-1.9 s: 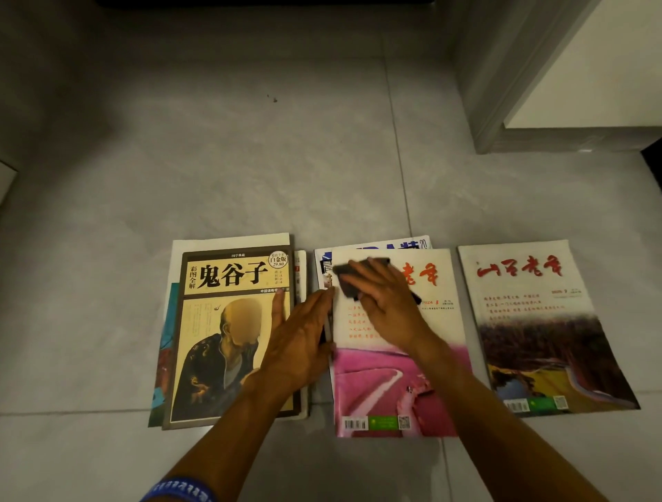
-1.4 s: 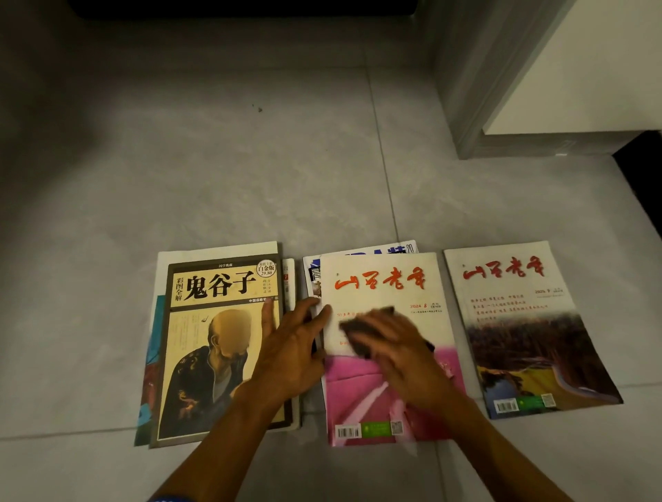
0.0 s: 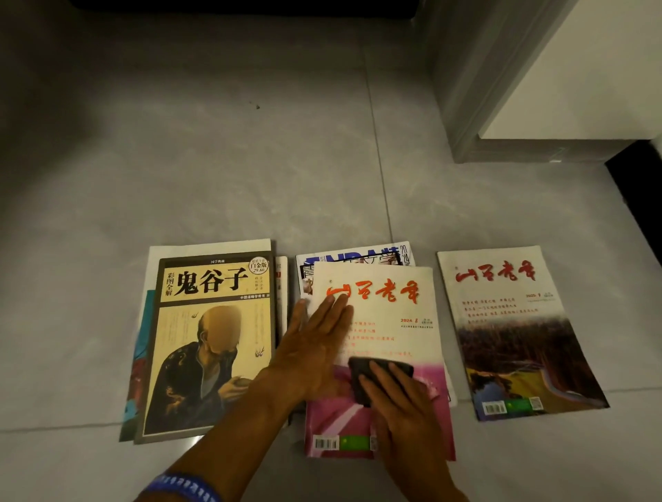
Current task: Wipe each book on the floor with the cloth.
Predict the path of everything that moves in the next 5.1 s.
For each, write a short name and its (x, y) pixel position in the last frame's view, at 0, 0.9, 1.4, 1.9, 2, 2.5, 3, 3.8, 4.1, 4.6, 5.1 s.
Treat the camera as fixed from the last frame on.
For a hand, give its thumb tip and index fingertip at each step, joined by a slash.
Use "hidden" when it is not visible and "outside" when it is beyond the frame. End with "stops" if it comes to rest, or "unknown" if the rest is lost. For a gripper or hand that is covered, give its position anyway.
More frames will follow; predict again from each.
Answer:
dark gray cloth: (374, 377) (383, 351) (392, 388) (386, 256) (396, 297) (392, 258) (389, 405) (342, 270) (379, 342) (374, 275) (439, 291)
pink and white magazine: (378, 357) (375, 346) (374, 343) (370, 345) (369, 352) (372, 347) (371, 344) (370, 347) (374, 344) (370, 363) (384, 345)
left hand: (363, 377)/(351, 296) (366, 384)/(338, 291) (365, 381)/(337, 291) (364, 382)/(336, 292) (366, 385)/(337, 295) (367, 388)/(339, 295) (359, 361)/(341, 293) (337, 341)/(313, 306) (344, 348)/(310, 307) (349, 325)/(367, 307) (331, 321)/(329, 305)
right hand: (371, 399)/(365, 376) (387, 350)/(376, 327) (394, 404)/(380, 377) (384, 277)/(386, 257) (393, 314)/(394, 292) (390, 275)/(394, 250) (385, 432)/(380, 393) (344, 287)/(341, 262) (370, 377)/(373, 340) (379, 309)/(371, 268) (437, 321)/(422, 291)

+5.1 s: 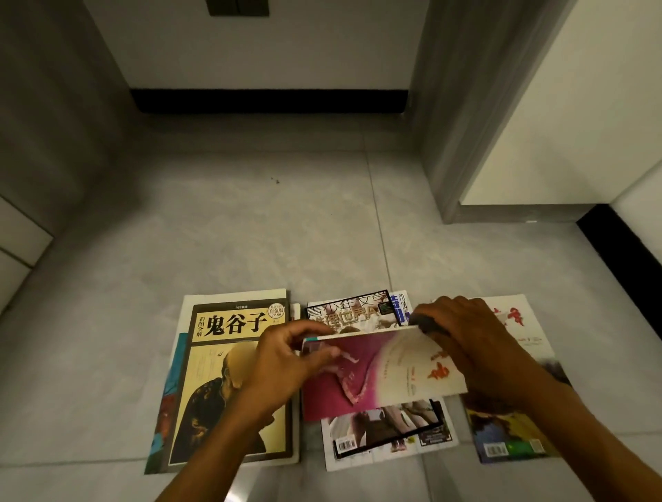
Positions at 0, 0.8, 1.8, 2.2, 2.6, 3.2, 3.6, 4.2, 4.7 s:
dark gray cloth: (426, 324) (433, 322) (467, 325) (457, 326) (447, 327) (375, 358) (389, 327) (334, 326) (315, 323)
pink and white magazine: (383, 370) (375, 372) (355, 298) (388, 327) (386, 351) (378, 388) stops
left hand: (338, 347)/(337, 334) (348, 335)/(348, 345) (322, 305)/(324, 306) (406, 397)/(406, 352) (330, 355)/(324, 352) (337, 385)/(322, 344) (337, 386)/(327, 343) (339, 382)/(330, 353) (338, 375)/(330, 352)
right hand: (427, 350)/(412, 324) (436, 328)/(418, 314) (475, 320)/(474, 306) (398, 333)/(403, 301) (422, 356)/(426, 317) (355, 379)/(358, 358) (374, 345)/(382, 321) (338, 352)/(333, 318) (323, 344)/(314, 311)

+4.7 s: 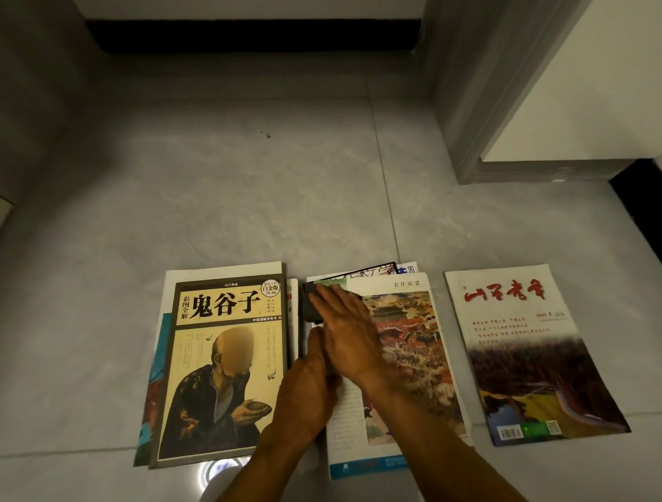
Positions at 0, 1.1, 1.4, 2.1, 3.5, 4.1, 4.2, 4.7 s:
dark gray cloth: (316, 302) (335, 341) (362, 322) (375, 387) (367, 343) (380, 360) (406, 423) (390, 299)
left hand: (342, 360)/(333, 334) (350, 365)/(314, 308) (347, 367)/(327, 315) (339, 347)/(330, 314) (372, 397)/(330, 318) (368, 393)/(332, 309) stops
right hand: (324, 325)/(314, 289) (353, 356)/(329, 323) (367, 346)/(359, 314) (396, 403)/(380, 369) (366, 374)/(350, 351) (385, 387)/(369, 372) (402, 439)/(382, 423) (395, 325)/(384, 300)

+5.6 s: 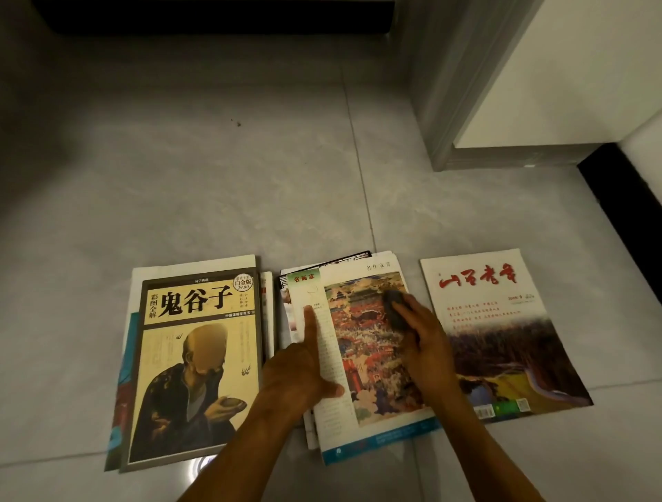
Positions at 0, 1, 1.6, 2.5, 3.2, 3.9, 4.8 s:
dark gray cloth: (397, 309) (340, 403) (417, 276) (391, 282) (511, 275) (473, 306) (527, 303)
pink and white magazine: (364, 354) (338, 371) (355, 361) (385, 346) (401, 344) (368, 342) (359, 329)
left hand: (346, 384)/(307, 302) (350, 322)/(344, 317) (378, 345)/(386, 323) (388, 327)/(376, 321) (317, 340)/(340, 310) (339, 309)/(337, 315) (288, 339)/(274, 314)
right hand: (403, 332)/(395, 303) (327, 412)/(317, 377) (438, 295)/(397, 216) (418, 307)/(393, 236) (492, 262)/(492, 238) (467, 314)/(443, 282) (519, 289)/(507, 268)

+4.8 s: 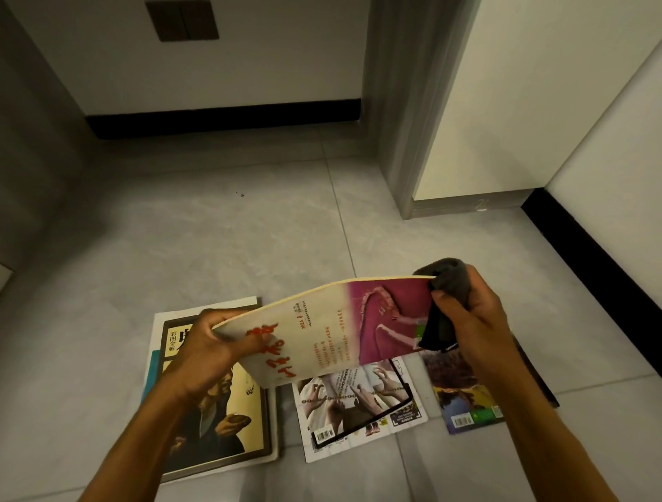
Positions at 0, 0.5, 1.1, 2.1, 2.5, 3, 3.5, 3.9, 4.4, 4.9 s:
dark gray cloth: (446, 295) (384, 282) (401, 271) (425, 402) (474, 402) (433, 432) (341, 380) (343, 363) (331, 362) (320, 341)
pink and white magazine: (336, 329) (351, 329) (340, 324) (361, 327) (470, 325) (464, 328) stops
black-bordered magazine with girl and hands on cover: (344, 373) (344, 373) (344, 373) (344, 373) (344, 373) (340, 358) (342, 360) (344, 357) (343, 357) (350, 354)
left hand: (282, 331)/(273, 320) (358, 317)/(361, 306) (335, 302)/(342, 298) (330, 287)/(328, 257) (312, 341)/(315, 311) (332, 400)/(333, 359) (331, 418)/(324, 361) (340, 419)/(319, 352) (341, 409)/(309, 355) (337, 409)/(316, 358)
right hand: (439, 286)/(429, 272) (385, 282)/(371, 261) (407, 268)/(390, 247) (420, 359)/(419, 352) (475, 375)/(466, 378) (424, 404)/(423, 382) (336, 390)/(341, 371) (336, 374)/(339, 353) (328, 381)/(333, 358) (319, 370)/(319, 336)

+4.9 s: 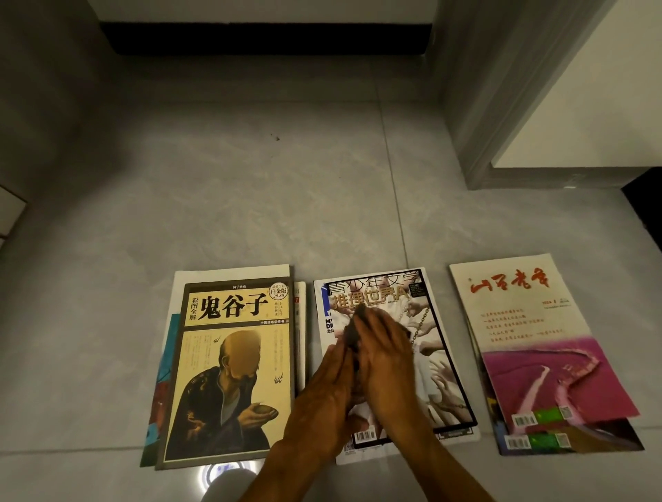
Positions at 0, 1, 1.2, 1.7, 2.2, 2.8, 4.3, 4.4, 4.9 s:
dark gray cloth: (358, 327) (365, 298) (398, 282) (393, 285) (337, 302) (366, 379) (391, 349) (403, 392) (404, 309)
left hand: (373, 410)/(354, 348) (373, 413)/(352, 342) (370, 413)/(351, 341) (373, 404)/(338, 337) (372, 407)/(324, 338) (374, 406)/(348, 330) (372, 403)/(357, 326) stops
right hand: (354, 358)/(358, 322) (376, 314)/(370, 284) (394, 304)/(398, 275) (383, 311)/(391, 276) (344, 326)/(329, 293) (366, 398)/(345, 374) (388, 368)/(377, 347) (404, 413)/(391, 390) (404, 331)/(395, 301)

